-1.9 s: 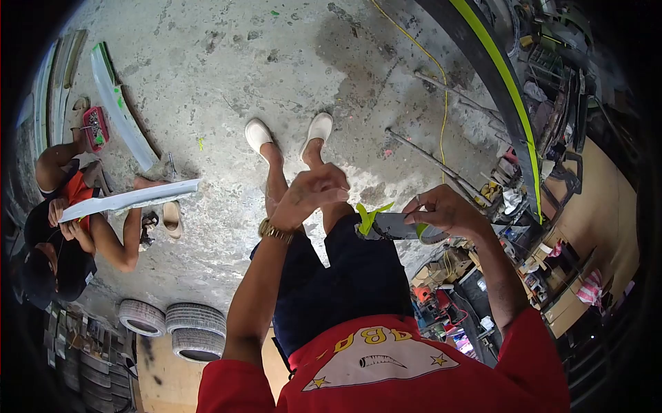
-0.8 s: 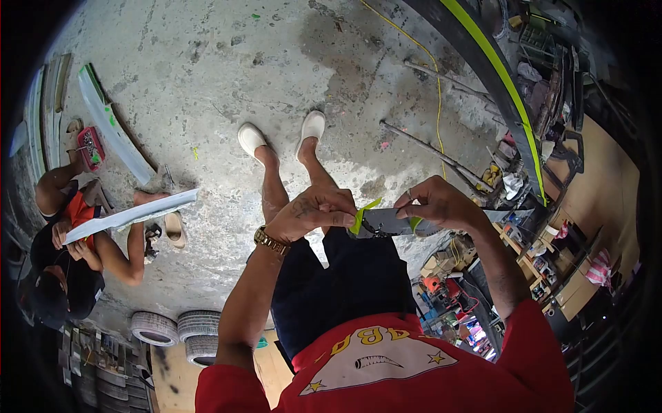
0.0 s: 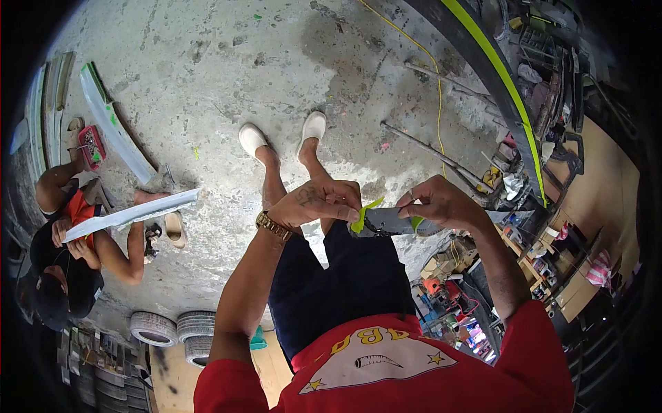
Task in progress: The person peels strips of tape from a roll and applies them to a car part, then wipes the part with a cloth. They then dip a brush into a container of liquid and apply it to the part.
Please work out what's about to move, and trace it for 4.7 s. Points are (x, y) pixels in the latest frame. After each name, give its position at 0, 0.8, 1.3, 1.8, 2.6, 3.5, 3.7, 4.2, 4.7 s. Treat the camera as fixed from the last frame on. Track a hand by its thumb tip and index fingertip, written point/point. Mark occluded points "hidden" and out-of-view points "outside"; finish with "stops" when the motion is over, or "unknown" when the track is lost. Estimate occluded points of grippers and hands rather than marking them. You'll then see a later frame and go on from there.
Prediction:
roll of lime green tape: (425, 224) (426, 225) (427, 228) (434, 230) (431, 235) (502, 234) (528, 277) outside outside
left hand: (355, 217)/(359, 216) (355, 228)/(358, 222) (353, 226)/(356, 221) (353, 230)/(355, 227) (304, 206)/(322, 199) (458, 290)/(469, 274) (499, 311)/(517, 308) outside outside
right hand: (403, 215)/(399, 209) (404, 215)/(398, 208) (407, 219)/(401, 212) (410, 224)/(400, 212) (407, 228)/(399, 216) (508, 246)/(493, 229) (523, 304)/(528, 269) outside outside

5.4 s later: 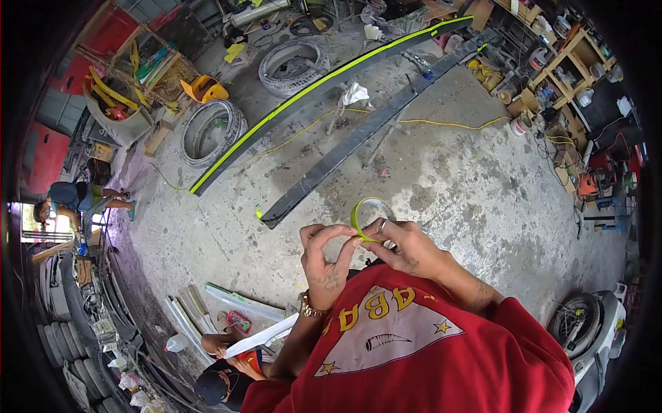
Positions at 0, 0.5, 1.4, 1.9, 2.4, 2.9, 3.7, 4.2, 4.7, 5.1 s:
roll of lime green tape: (372, 219) (415, 195) (386, 86) (365, 84) (364, 83) (372, 79) (365, 57) (365, 69) (357, 74) (351, 86)
left hand: (353, 243)/(337, 226) (400, 217)/(388, 196) (358, 108)/(357, 108) (366, 103)/(366, 100) (362, 103)/(368, 100) (380, 81)/(381, 73) (358, 62)/(356, 48) (355, 78)/(353, 66) (345, 77)/(340, 72) (342, 101)/(338, 101)
right hand: (370, 250)/(369, 235) (416, 220)/(412, 207) (373, 87)/(373, 81) (352, 88)/(353, 88) (353, 88)/(355, 89) (360, 86)/(358, 83) (360, 72)/(352, 70) (360, 87)/(356, 83) (359, 83)/(360, 86) (355, 94)/(356, 94)

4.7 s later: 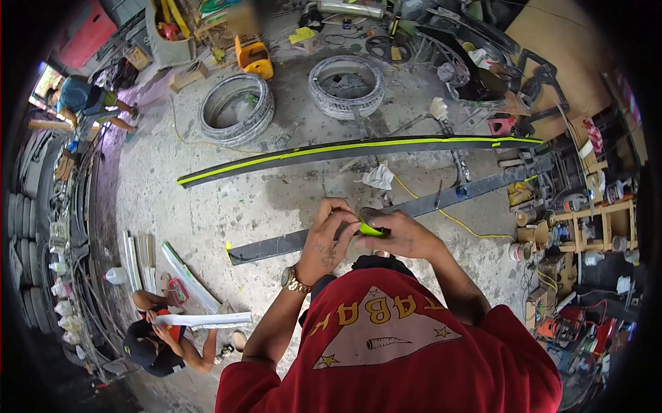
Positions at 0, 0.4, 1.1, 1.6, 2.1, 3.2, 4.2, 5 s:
roll of lime green tape: (373, 225) (360, 233) (361, 285) (267, 246) (235, 253) (234, 244) (237, 243) (242, 238)
short lime green tape strip: hidden hidden (354, 317) (188, 289) (219, 253) (228, 246) (227, 252) (227, 251)
left hand: (357, 227)/(355, 219) (338, 251)/(334, 247) (342, 331)/(336, 331) (186, 296)/(187, 295) (214, 253)/(220, 253) (223, 248)/(230, 251) (226, 253)/(229, 249) (225, 251)/(223, 251)
right hand: (365, 245)/(367, 239) (356, 250)/(359, 243) (380, 309)/(388, 292) (245, 242)/(242, 237) (221, 254)/(233, 239) (227, 244)/(233, 247) stops

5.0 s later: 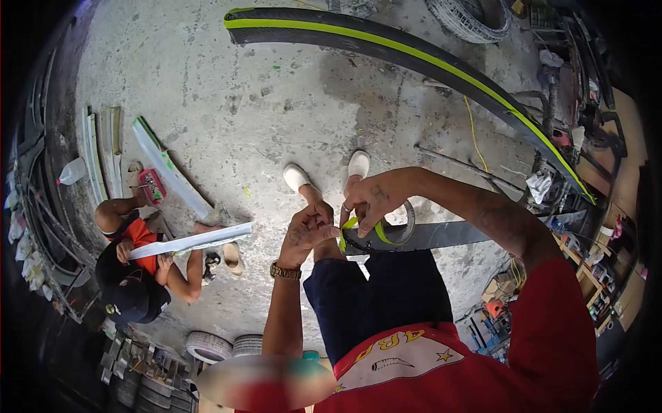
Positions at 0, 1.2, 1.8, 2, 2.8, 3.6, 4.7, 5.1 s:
roll of lime green tape: (394, 222) (390, 220) (389, 218) (390, 221) (390, 222) (390, 219) (489, 254) (467, 346)
left hand: (338, 232)/(327, 224) (357, 246)/(345, 240) (350, 237)/(349, 240) (352, 243)/(350, 244) (346, 257)/(342, 252) (337, 270)/(346, 242) (288, 329)/(298, 313) (299, 337)/(298, 323)
right hand: (360, 237)/(344, 223) (365, 233)/(346, 226) (365, 231)/(348, 225) (365, 231)/(352, 226) (364, 232)/(351, 228) (364, 231)/(357, 226) (468, 247)/(458, 221) (486, 340)/(476, 328)

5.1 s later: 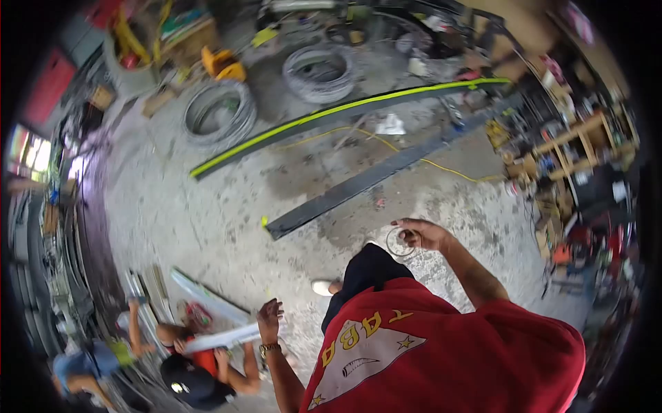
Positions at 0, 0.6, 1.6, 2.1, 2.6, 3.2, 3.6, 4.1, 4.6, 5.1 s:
roll of lime green tape: (400, 242) (526, 244) (528, 114) hidden hidden (516, 136) (517, 133) (506, 127) (513, 136) (518, 145)
crumpled white cloth: (390, 125) (390, 125) (468, 89) (508, 79) (484, 85) (489, 155) (498, 144) (493, 138) (502, 136) (498, 147)
left hand: (276, 303)/(276, 298) (412, 157)/(405, 151) (477, 97)/(475, 95) (516, 84)/(514, 81) (516, 101)/(509, 93) (499, 147)/(498, 150) (506, 147)/(501, 140) (505, 129)/(496, 126) (514, 129)/(517, 137) (512, 146)/(504, 141)
right hand: (402, 221)/(393, 225) (541, 243)/(536, 237) (526, 108)/(514, 102) (514, 75)/(508, 76) (495, 74)/(486, 82) (518, 141)/(502, 135) (515, 137)/(509, 137) (506, 131)/(500, 133) (511, 125)/(508, 131) (513, 125)/(501, 135)

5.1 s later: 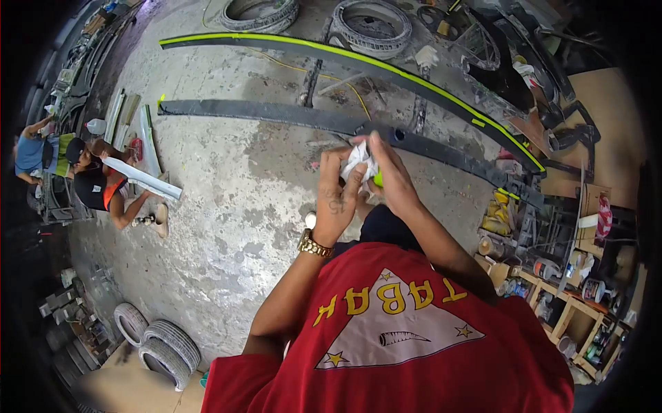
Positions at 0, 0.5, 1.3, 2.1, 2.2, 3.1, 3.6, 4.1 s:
roll of lime green tape: (380, 180) (489, 133) (408, 177) (424, 176) (420, 169) (421, 156) (425, 152) (415, 97)
crumpled white cloth: (360, 163) (292, 86) (297, 79) (308, 76) stops
small thin brush: (362, 127) (362, 127) (362, 127) (362, 127) (362, 127) (363, 121) (363, 104) (299, 83)
small cup of dark liquid: (398, 135) (398, 135) (398, 135) (398, 135) (398, 135) (398, 138) (401, 137) (394, 108)
left hand: (361, 169)/(355, 152) (310, 62)/(302, 69) (314, 68)/(306, 66) (337, 72)/(335, 67) (357, 101)/(353, 98) (366, 125)/(358, 121) (367, 110)/(361, 105) (292, 79)/(294, 74)
right hand: (381, 136)/(360, 142) (524, 134)/(518, 117) (409, 159)/(415, 160) (400, 156)/(417, 155) (395, 150)/(414, 147) (393, 136)/(412, 133) (396, 137)/(414, 131) (383, 105)/(395, 92)

